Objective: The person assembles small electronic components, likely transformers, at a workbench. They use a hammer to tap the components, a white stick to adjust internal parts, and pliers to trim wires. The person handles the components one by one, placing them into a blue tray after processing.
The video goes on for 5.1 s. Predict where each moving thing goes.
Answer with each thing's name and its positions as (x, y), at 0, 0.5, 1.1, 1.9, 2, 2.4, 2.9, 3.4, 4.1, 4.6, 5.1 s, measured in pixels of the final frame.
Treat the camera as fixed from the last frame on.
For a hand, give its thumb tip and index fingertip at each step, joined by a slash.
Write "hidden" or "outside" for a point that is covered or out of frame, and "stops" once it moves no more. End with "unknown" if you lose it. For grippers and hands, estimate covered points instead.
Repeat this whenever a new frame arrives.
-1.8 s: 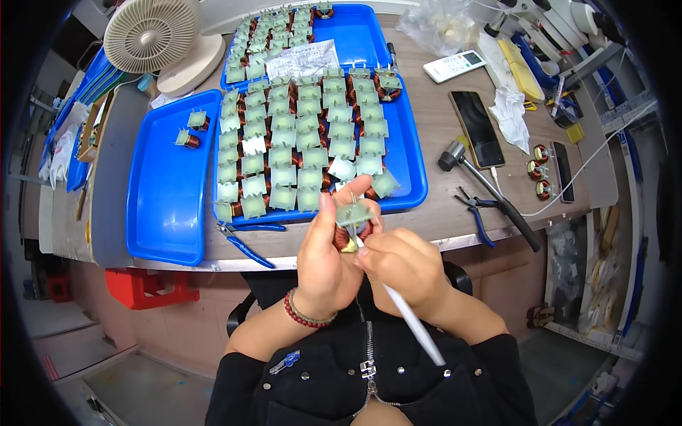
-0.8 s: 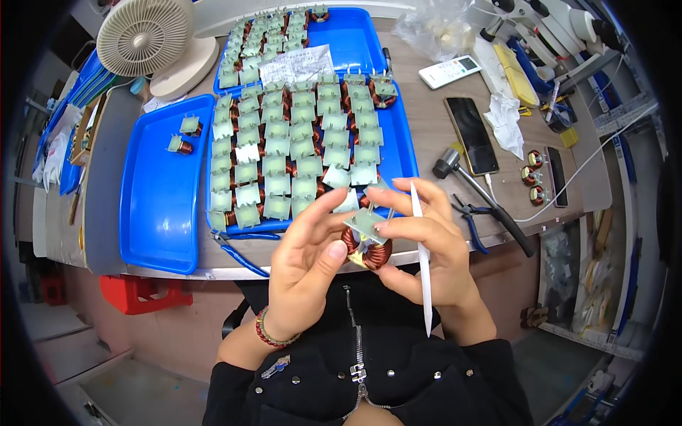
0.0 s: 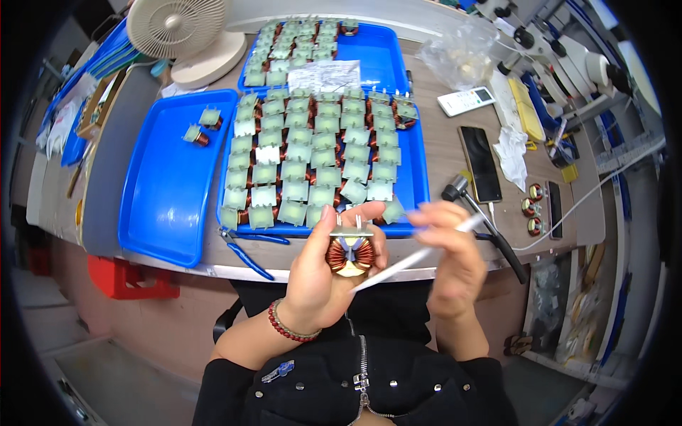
copper coil inductor with green base: (351, 249) (326, 252) (245, 296) (209, 287) (206, 285) (234, 260) (304, 247) (304, 253) (316, 257) (307, 263) (290, 278)
white plastic stick: (418, 255) (487, 282) (463, 221) (455, 230) stops
blue-handled flush cutters: (243, 247) (243, 247) (243, 247) (265, 268) (274, 279) (378, 269) (372, 288) (359, 281) (368, 282) (367, 285) (355, 298)
left hand: (323, 206)/(378, 208) (297, 207)/(339, 227) (214, 271)/(251, 276) (180, 271)/(207, 269) (176, 267)/(203, 264) (200, 233)/(232, 233) (255, 212)/(302, 217) (252, 234)/(301, 223) (268, 219)/(315, 224) (252, 240)/(302, 232) (249, 293)/(286, 249)
right hand: (419, 290)/(423, 240) (389, 309)/(414, 243) (400, 248)/(405, 242) (285, 292)/(267, 261) (301, 301)/(284, 260) (366, 307)/(362, 239) (379, 289)/(379, 247) (371, 287)/(365, 244) (391, 278)/(373, 250) (377, 286)/(371, 245) (376, 291)/(360, 258)

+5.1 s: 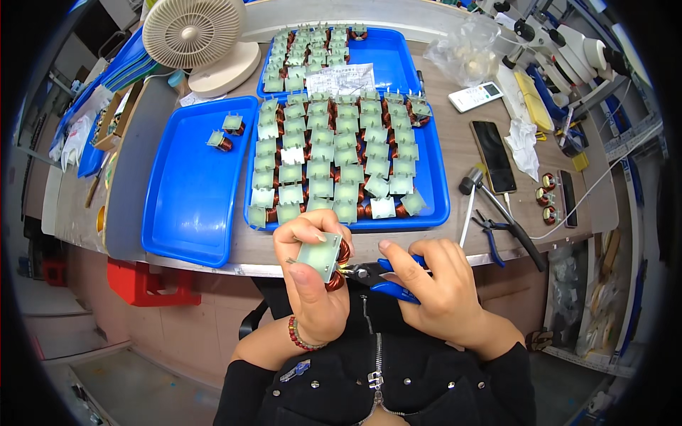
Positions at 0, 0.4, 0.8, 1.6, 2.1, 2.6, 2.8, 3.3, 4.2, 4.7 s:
copper coil inductor with green base: (325, 261) (335, 255) (336, 259) (345, 253) (351, 259) (352, 258) (350, 256) (360, 249) (336, 263) (342, 255)
blue-handled flush cutters: (386, 278) (388, 275) (397, 275) (407, 277) (408, 278) (412, 277) (407, 275) (413, 265) (394, 284) (432, 271)
left hand: (287, 274)/(319, 235) (287, 232)/(330, 229) (293, 252)/(332, 232) (300, 218)/(346, 223) (308, 223)/(354, 231) (307, 231)/(353, 231) (312, 229)/(353, 225) (326, 214)/(359, 218) (294, 263)/(320, 240) (301, 235)/(332, 227)
right hand: (402, 279)/(387, 244) (412, 269)/(390, 245) (416, 274)/(396, 241) (421, 273)/(406, 242) (437, 265)/(405, 236) (433, 267)/(405, 237) (430, 267)/(400, 241) (422, 269)/(401, 231) (396, 291)/(388, 239) (403, 279)/(416, 226)

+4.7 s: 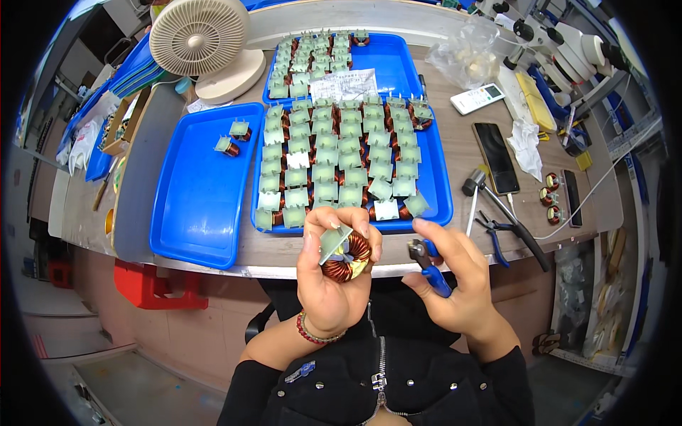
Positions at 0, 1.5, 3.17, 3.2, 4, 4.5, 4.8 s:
copper coil inductor with green base: (344, 253) (351, 254) (354, 257) (355, 256) (347, 264) (355, 250) (361, 257)
blue-handled flush cutters: (430, 267) (401, 275) (409, 279) (409, 280) (402, 285) (444, 272) (420, 281)
left hand: (304, 234)/(334, 227) (316, 230)/(340, 227) (320, 233)/(344, 230) (322, 232)/(345, 230) (312, 252)/(332, 243) (320, 223)/(348, 225) (323, 227)/(356, 228)
right hand: (405, 278)/(417, 226) (422, 274)/(404, 244) (426, 282)/(409, 249) (427, 283)/(408, 251) (412, 290)/(401, 249) (425, 277)/(433, 231) (435, 278)/(425, 245)

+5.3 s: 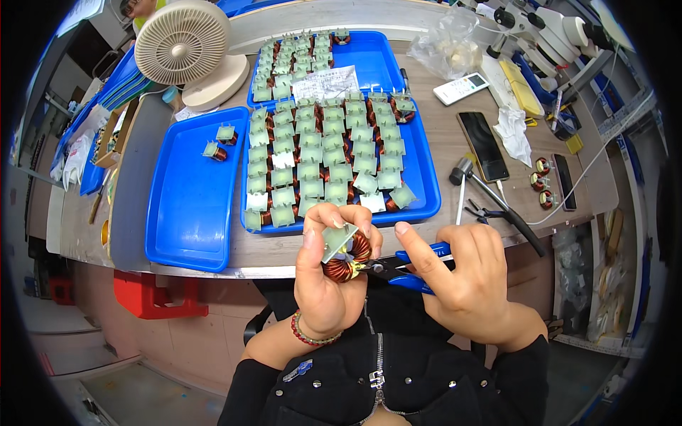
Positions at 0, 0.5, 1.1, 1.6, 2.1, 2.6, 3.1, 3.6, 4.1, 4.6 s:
copper coil inductor with green base: (345, 253) (340, 253) (335, 257) (334, 257) (331, 253) (348, 251) (347, 258) (346, 252) (282, 244) (339, 250)
blue-handled flush cutters: (405, 269) (398, 275) (406, 278) (391, 283) (389, 279) (405, 274) (404, 278) (399, 275) (433, 272) (398, 267)
left hand: (304, 227)/(336, 225) (304, 226)/(334, 227) (295, 235)/(325, 230) (293, 246)/(320, 231) (296, 247)/(315, 235) (313, 236)/(335, 227) (311, 246)/(333, 234) (314, 240)/(331, 228) (248, 223)/(287, 217) (293, 221)/(340, 217)
right hand: (430, 262)/(407, 230) (431, 269)/(401, 240) (417, 283)/(403, 237) (399, 293)/(390, 243) (397, 291)/(382, 248) (413, 276)/(405, 231) (429, 281)/(405, 237) (410, 279)/(396, 241) (439, 280)/(434, 245) (420, 260)/(399, 226)

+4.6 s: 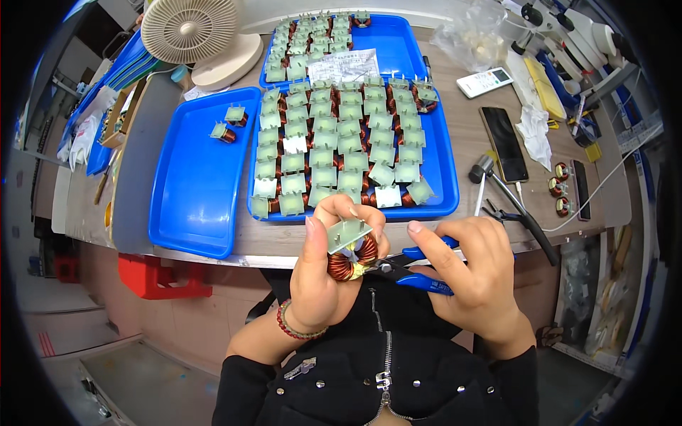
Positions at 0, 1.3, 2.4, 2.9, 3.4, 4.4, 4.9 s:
copper coil inductor with green base: (351, 250) (335, 268) (345, 258) (344, 251) (292, 288) (346, 233) (388, 221)
white plastic stick: (480, 198) (480, 198) (480, 198) (480, 198) (480, 198) (480, 198) (498, 233)
blue-handled flush cutters: (411, 271) (401, 294) (404, 294) (408, 297) (342, 272) (325, 252) (316, 242)
left hand: (302, 216)/(354, 213) (279, 278)/(323, 238) (284, 238)/(336, 223) (284, 226)/(334, 222) (289, 288)/(294, 273) (312, 191)/(354, 199) (350, 174)/(394, 185)
right hand: (435, 263)/(417, 228) (411, 304)/(407, 260) (409, 293)/(407, 251) (411, 300)/(410, 256) (363, 277)/(346, 244) (464, 214)/(479, 219) (485, 231)/(488, 233)

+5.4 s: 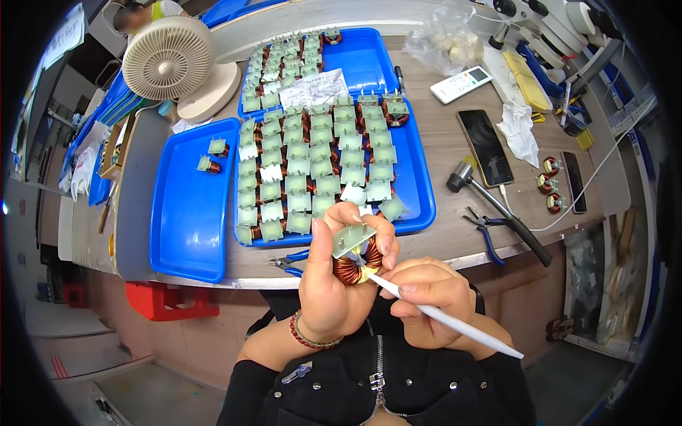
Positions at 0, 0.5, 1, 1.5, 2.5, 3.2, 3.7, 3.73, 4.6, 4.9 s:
copper coil inductor with green base: (357, 256) (354, 261) (354, 262) (356, 267) (361, 269) (357, 264) (371, 245) (376, 245) (370, 267) (374, 272)
white plastic stick: (442, 316) (430, 334) (423, 341) (436, 338) (444, 336) (433, 328) (419, 274) (425, 271) (418, 266) (429, 283)
left hand: (306, 216)/(356, 223) (297, 228)/(351, 227) (305, 228)/(351, 229) (316, 224)/(356, 237) (317, 226)/(362, 239) (316, 229)/(361, 229) (394, 270)/(368, 194) (382, 267)/(362, 194) (373, 289)/(366, 225) (367, 300)/(366, 218)
right hand: (378, 310)/(402, 289) (369, 313)/(390, 300) (368, 310)/(381, 299) (374, 311)/(396, 303) (383, 317)/(407, 308) (385, 298)/(398, 299) (386, 264)/(388, 227) (384, 269)/(390, 227) (376, 292)/(374, 239) (374, 317)/(386, 248)

